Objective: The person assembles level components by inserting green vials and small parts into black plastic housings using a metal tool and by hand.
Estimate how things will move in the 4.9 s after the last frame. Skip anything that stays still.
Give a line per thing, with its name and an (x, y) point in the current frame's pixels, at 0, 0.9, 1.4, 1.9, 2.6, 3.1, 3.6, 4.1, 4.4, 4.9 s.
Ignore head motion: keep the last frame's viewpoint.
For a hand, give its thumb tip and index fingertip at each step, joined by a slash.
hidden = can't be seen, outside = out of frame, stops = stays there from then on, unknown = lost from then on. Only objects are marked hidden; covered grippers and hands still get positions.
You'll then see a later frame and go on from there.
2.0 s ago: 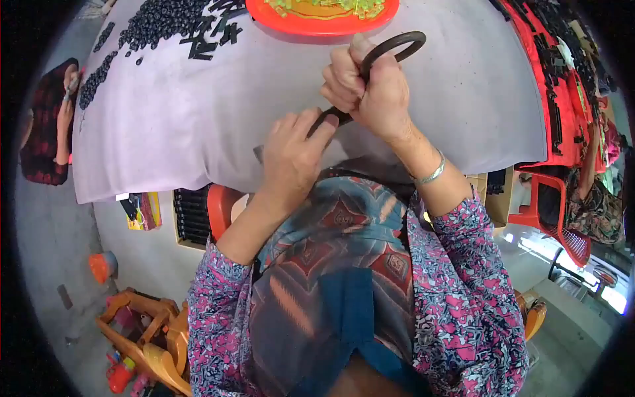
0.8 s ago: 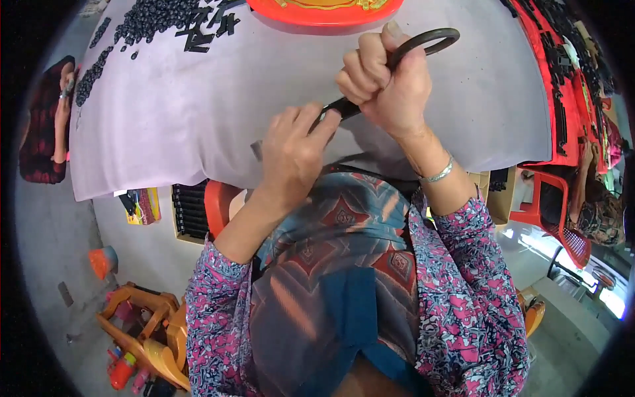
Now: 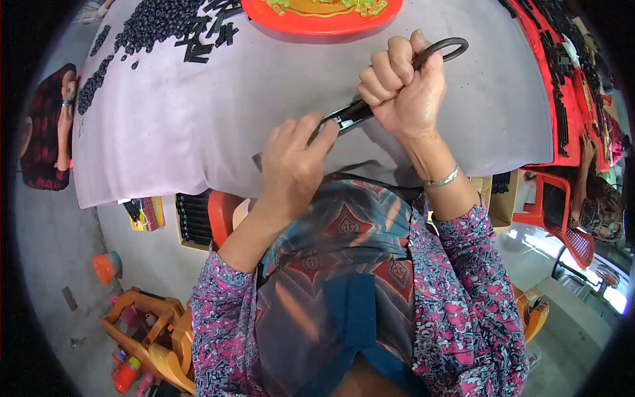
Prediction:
metal rod tool with loop handle: (405, 75) hidden hidden (400, 72) (402, 69) (437, 69) (387, 148) (389, 178) (471, 119) (423, 109)
black plastic level housing: (321, 131) (322, 131) (321, 131) (320, 132) (322, 130) (313, 124) (316, 119) (308, 117) (325, 147) (328, 147)
left hand: (321, 138)/(332, 124) (321, 139)/(333, 123) (322, 139)/(334, 123) (321, 138)/(332, 123) (324, 138)/(331, 123) (309, 139)/(313, 101) (298, 115)/(321, 89) (318, 140)/(299, 100) (313, 156)/(324, 121) (328, 162)/(332, 148)

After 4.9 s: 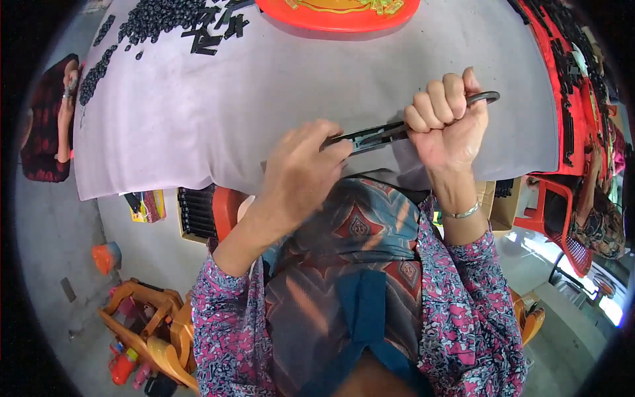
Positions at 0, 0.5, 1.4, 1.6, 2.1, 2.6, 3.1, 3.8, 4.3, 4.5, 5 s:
metal rod tool with loop handle: (437, 113) (430, 110) (426, 95) (436, 96) (438, 81) (425, 83) stops
black plastic level housing: (339, 147) (337, 148) (337, 142) (340, 146) (341, 143) (280, 108) (157, 113) (142, 123) stops
left hand: (338, 162)/(343, 148) (335, 156)/(344, 145) (334, 154)/(342, 146) (338, 156)/(345, 149) (339, 153)/(349, 143) (288, 121)/(290, 107) (164, 115)/(161, 106) (178, 105)/(161, 88) (249, 98)/(241, 78) (248, 98)/(242, 78) (252, 99)/(246, 82)
right hand: (471, 70)/(460, 115) (460, 63)/(454, 110) (440, 53)/(436, 98) (455, 56)/(445, 95) (429, 67)/(429, 62) (419, 67)/(425, 49) (414, 72)/(422, 52) (405, 76)/(414, 58) (398, 78)/(407, 62) stops

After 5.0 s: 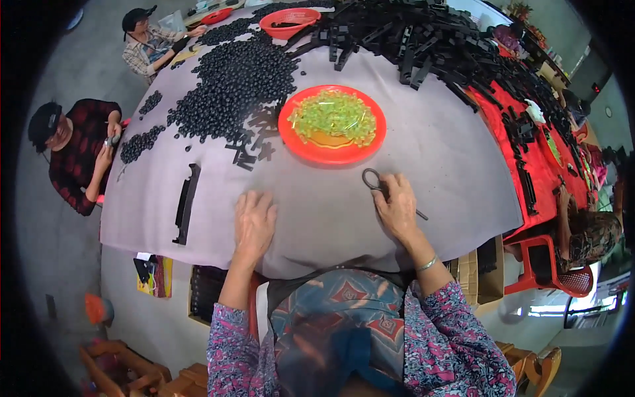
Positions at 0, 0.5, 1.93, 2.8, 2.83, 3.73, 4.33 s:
black plastic level housing: hidden hidden hidden (421, 123) (420, 128) (346, 171) (328, 208)
black plastic level housing: hidden hidden hidden (411, 121) (410, 125) (407, 149) (407, 149)
left hand: (273, 208)/(269, 195) (269, 207)/(268, 196) (265, 224)/(265, 208) (267, 215)/(267, 200) (268, 215)/(267, 200) (290, 205)/(268, 176) (304, 220)/(299, 200)
right hand: (376, 192)/(383, 179) (377, 192)/(383, 180) (403, 72)/(437, 78) (413, 143)/(429, 124) (413, 150)/(428, 129) (363, 195)/(368, 173) (352, 217)/(351, 199)

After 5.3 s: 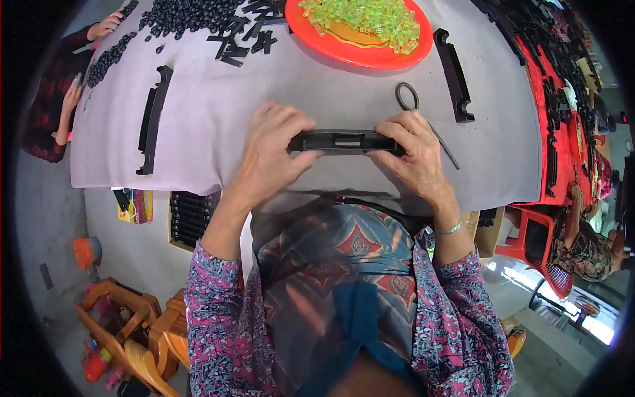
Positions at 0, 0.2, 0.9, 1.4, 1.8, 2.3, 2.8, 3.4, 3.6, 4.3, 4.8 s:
black plastic level housing: (345, 141) (345, 139) (339, 123) (353, 141) (348, 159) (356, 147) (354, 146) (355, 144) (355, 145) (353, 143) (355, 149)
small flat black strip: (231, 62) (231, 62) (231, 62) (231, 62) (231, 62) (231, 63) (225, 74) (233, 84) (237, 87) hidden hidden
left hand: (313, 151)/(309, 128) (311, 151)/(309, 128) (356, 168)/(329, 118) (331, 170)/(336, 130) (328, 168)/(340, 144) (225, 74)/(226, 58) (233, 81)/(227, 76) (232, 88)/(232, 79) (233, 93)/(235, 82) (238, 107)/(240, 94) (229, 121)/(232, 107)
right hand: (375, 154)/(380, 130) (375, 153)/(380, 129) (344, 177)/(359, 139) (370, 174)/(377, 142) (361, 174)/(363, 146) (368, 160)/(371, 140) (367, 160)/(371, 140) (367, 160)/(369, 139) (366, 160)/(369, 138) (366, 159)/(368, 136) (367, 164)/(371, 144)

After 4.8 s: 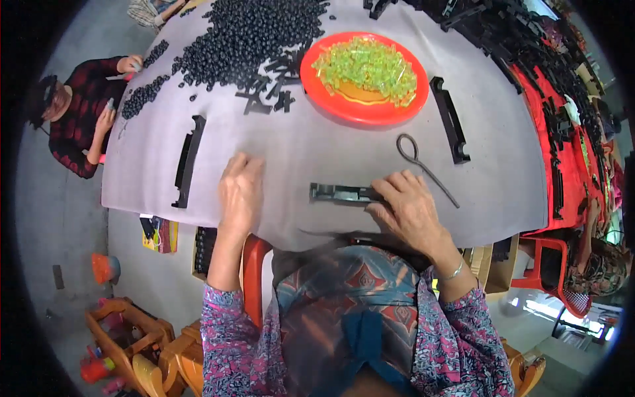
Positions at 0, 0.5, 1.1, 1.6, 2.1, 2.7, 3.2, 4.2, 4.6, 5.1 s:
black plastic level housing: (363, 196) (366, 194) (369, 195) (369, 195) (369, 195) (369, 195) (366, 207) stops
small flat black strip: hidden hidden hidden (367, 224) (309, 163) (295, 159) stops
green level vial: hidden hidden hidden hidden hidden hidden (394, 93) (383, 167) (375, 205) hidden
left hand: (256, 169)/(259, 157) (267, 171)/(269, 151) (360, 224)/(372, 202) (360, 233)/(364, 221) (308, 171)/(308, 161) (346, 203)/(346, 176) (354, 218)/(357, 200) (349, 220)/(359, 178) (349, 221)/(359, 176) (349, 220)/(361, 173)
right hand: (375, 208)/(378, 191) (372, 204)/(377, 180) (366, 215)/(366, 222) (373, 226)/(379, 228) (413, 174)/(412, 174) (393, 95)/(399, 82) (396, 93)/(403, 96) (383, 208)/(375, 199) (385, 205)/(375, 197) (385, 210)/(372, 202)

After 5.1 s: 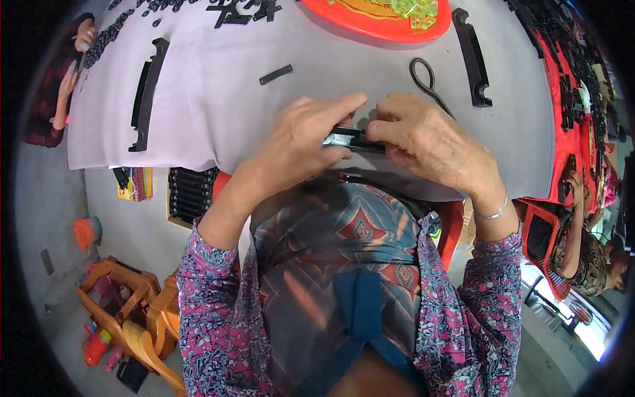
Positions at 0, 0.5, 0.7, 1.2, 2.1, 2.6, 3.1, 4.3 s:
black plastic level housing: (365, 141) (364, 140) (364, 139) (364, 139) (360, 136) (363, 138) (372, 144) (378, 142)
left hand: (342, 154)/(363, 97) (341, 150)/(366, 97) (340, 148)/(364, 94) (346, 152)/(367, 89) (343, 145)/(370, 87) (344, 148)/(369, 88) (344, 152)/(363, 100) (347, 152)/(358, 143)
right hand: (391, 146)/(375, 134) (395, 141)/(378, 131) (393, 139)/(377, 131) (392, 142)/(380, 133) (371, 146)/(373, 135) (380, 146)/(373, 141) (412, 120)/(402, 107) (410, 137)/(400, 119)

